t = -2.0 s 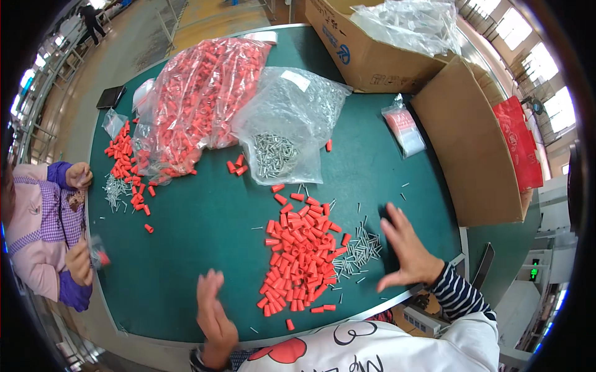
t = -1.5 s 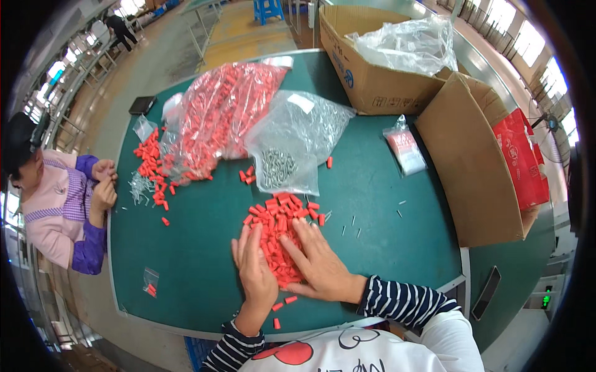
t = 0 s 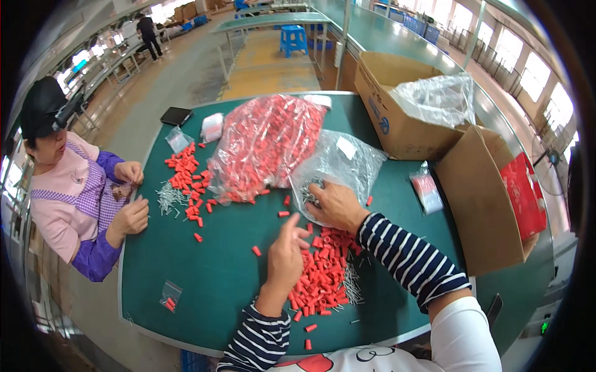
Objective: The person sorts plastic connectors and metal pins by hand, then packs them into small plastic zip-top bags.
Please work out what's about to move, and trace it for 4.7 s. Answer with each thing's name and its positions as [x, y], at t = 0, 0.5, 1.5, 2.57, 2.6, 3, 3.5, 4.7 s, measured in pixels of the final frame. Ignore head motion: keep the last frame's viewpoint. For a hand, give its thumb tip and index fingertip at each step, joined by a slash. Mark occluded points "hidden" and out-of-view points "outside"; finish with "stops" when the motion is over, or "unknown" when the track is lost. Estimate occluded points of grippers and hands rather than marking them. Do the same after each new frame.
handful of metal pins: [313, 193] [326, 191] [366, 257] stops
small clear zip bag: hidden hidden [352, 265] [350, 273] [350, 274] [346, 279] [354, 284] [355, 324]
left hand: [295, 234]/[297, 218] [259, 246]/[262, 236] [344, 264]/[344, 259] [346, 282]/[344, 280] [345, 283]/[345, 281] [341, 295]/[340, 290] [341, 304]/[343, 299] [354, 339]/[359, 311]
right hand: [309, 207]/[313, 191] [317, 196]/[313, 195] [356, 274]/[358, 260] [356, 280]/[356, 270] [357, 280]/[357, 270] [354, 291]/[354, 279] [355, 305]/[362, 297] [366, 335]/[355, 331]

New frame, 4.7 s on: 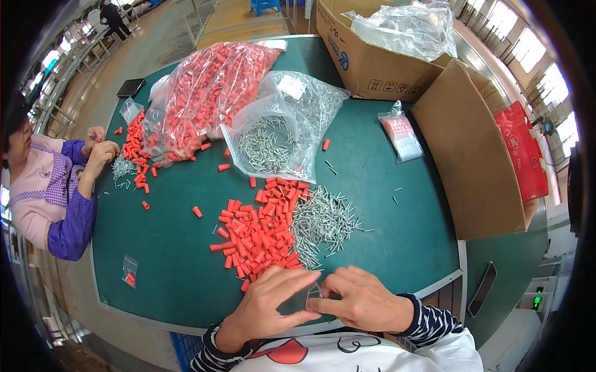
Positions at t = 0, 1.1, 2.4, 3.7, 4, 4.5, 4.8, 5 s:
small clear zip bag: [313, 295] [296, 272] [264, 272] [254, 281] [237, 278] [216, 294] [145, 298] [141, 307]
left hand: [314, 312]/[315, 279] [310, 288]/[297, 255] [286, 278]/[263, 250] [249, 285]/[241, 283] [228, 286]/[223, 283] [213, 302]/[207, 297] [141, 278]/[135, 262] [137, 205]/[129, 184]
right hand: [328, 309]/[311, 305] [331, 237]/[326, 234] [276, 282]/[260, 259] [259, 280]/[263, 274] [247, 273]/[248, 268] [220, 300]/[215, 293] [257, 277]/[249, 272] [273, 272]/[264, 266]

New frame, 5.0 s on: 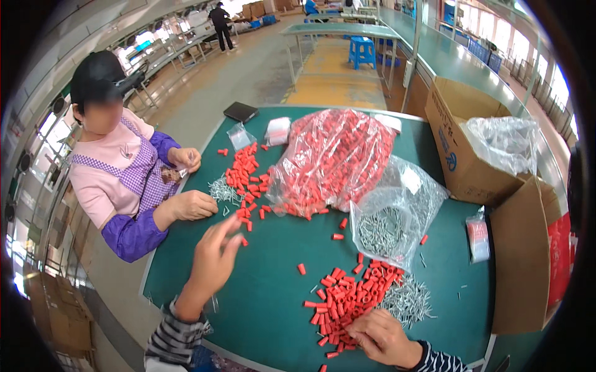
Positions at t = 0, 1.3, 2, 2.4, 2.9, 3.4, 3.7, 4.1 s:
wrapped pack of zip bags: [277, 130] [260, 121] [372, 296] [371, 313] [370, 323] [349, 320] [331, 327] [340, 327]
left hand: [238, 240]/[235, 217] [244, 122]/[246, 121] [336, 309]/[339, 298] [352, 327]/[353, 295] [340, 318]/[342, 303] [326, 327]/[322, 322] [316, 337]/[315, 334] [346, 341]/[342, 337]
right hand: [353, 335]/[349, 330] [361, 331]/[359, 325] [382, 305]/[375, 292] [383, 316]/[385, 307] [372, 327]/[370, 310] [373, 325]/[381, 300] [339, 352]/[337, 339] [354, 349]/[355, 336]

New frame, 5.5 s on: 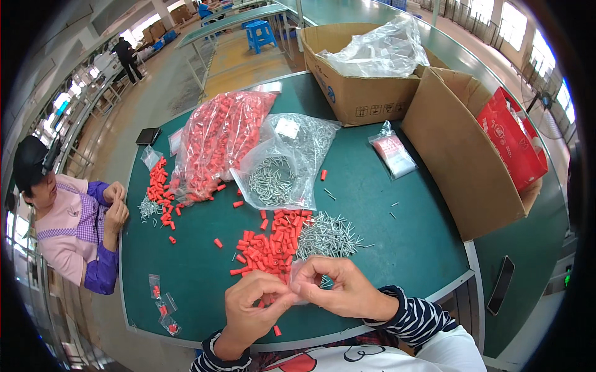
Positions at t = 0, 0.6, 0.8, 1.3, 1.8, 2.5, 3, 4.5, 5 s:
wrapped pack of zip bags: [299, 279] [305, 270] [325, 264] [376, 238] [397, 231] [374, 245] [385, 243] [393, 232] [398, 213]
stack of red-striped zip bags: hidden hidden hidden hidden hidden hidden hidden [354, 227] [344, 205]
left hand: [292, 294]/[283, 288] [308, 288]/[304, 281] [317, 283]/[320, 279] [360, 240]/[361, 242] [375, 230]/[380, 229] [354, 253]/[362, 233] [365, 258]/[372, 239] [357, 229]/[358, 218] [344, 205]/[339, 202]
right hand: [293, 290]/[296, 287] [310, 284]/[314, 280] [326, 279]/[330, 274] [381, 252]/[390, 251] [402, 246]/[411, 237] [380, 258]/[382, 236] [387, 250]/[394, 234] [389, 241]/[387, 231] [398, 224]/[403, 206]

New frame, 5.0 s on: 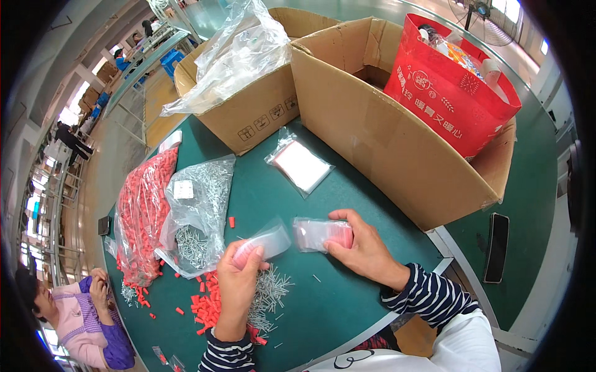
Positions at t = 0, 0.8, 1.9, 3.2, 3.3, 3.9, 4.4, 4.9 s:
stack of red-striped zip bags: [261, 246] [234, 322] [208, 345] [219, 347] [219, 349] [236, 355] [249, 362] [244, 357]
small clear zip bag: hidden hidden [236, 335] [241, 334] [239, 342] [252, 342] [266, 345] [273, 345]
left hand: [259, 248]/[256, 244] [214, 364]/[205, 290] [194, 328]/[204, 321] [233, 334]/[231, 330] [236, 335]/[229, 333] [252, 345]/[248, 341] [261, 350]/[256, 348] [263, 350]/[262, 348]
right hand: [327, 245]/[331, 219] [249, 323]/[246, 322] [241, 332]/[240, 331] [236, 335]/[235, 328] [241, 336]/[236, 322] [255, 348]/[252, 345] [283, 357]/[268, 348] [284, 358]/[266, 349]

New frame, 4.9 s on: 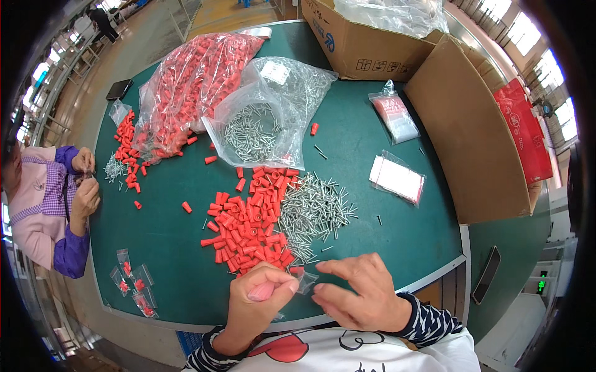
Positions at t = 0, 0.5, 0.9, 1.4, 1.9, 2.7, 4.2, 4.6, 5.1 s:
stack of red-striped zip bags: [262, 291] [272, 306] [260, 300] [253, 285] [257, 279] [260, 275] [267, 268] [246, 279] [240, 290]
small clear zip bag: [306, 283] [307, 295] [291, 292] [280, 275] [283, 270] [284, 264] [285, 259] [289, 262] [277, 267]
pinch of metal pins: hidden hidden hidden [298, 246] [309, 238] [283, 257] hidden hidden hidden
left hand: [291, 286]/[291, 283] [307, 314]/[303, 282] [301, 315]/[298, 282] [290, 290]/[279, 262] [293, 284]/[284, 255] [297, 278]/[282, 252] [303, 268]/[276, 249] [279, 268]/[269, 259] [269, 274]/[261, 268]
right hand: [329, 299]/[321, 281] [326, 307]/[314, 297] [317, 295]/[304, 284] [307, 252]/[304, 243] [308, 247]/[302, 243] [294, 265]/[279, 245] [308, 265]/[296, 246] [294, 268]/[288, 259] [284, 267]/[281, 260]

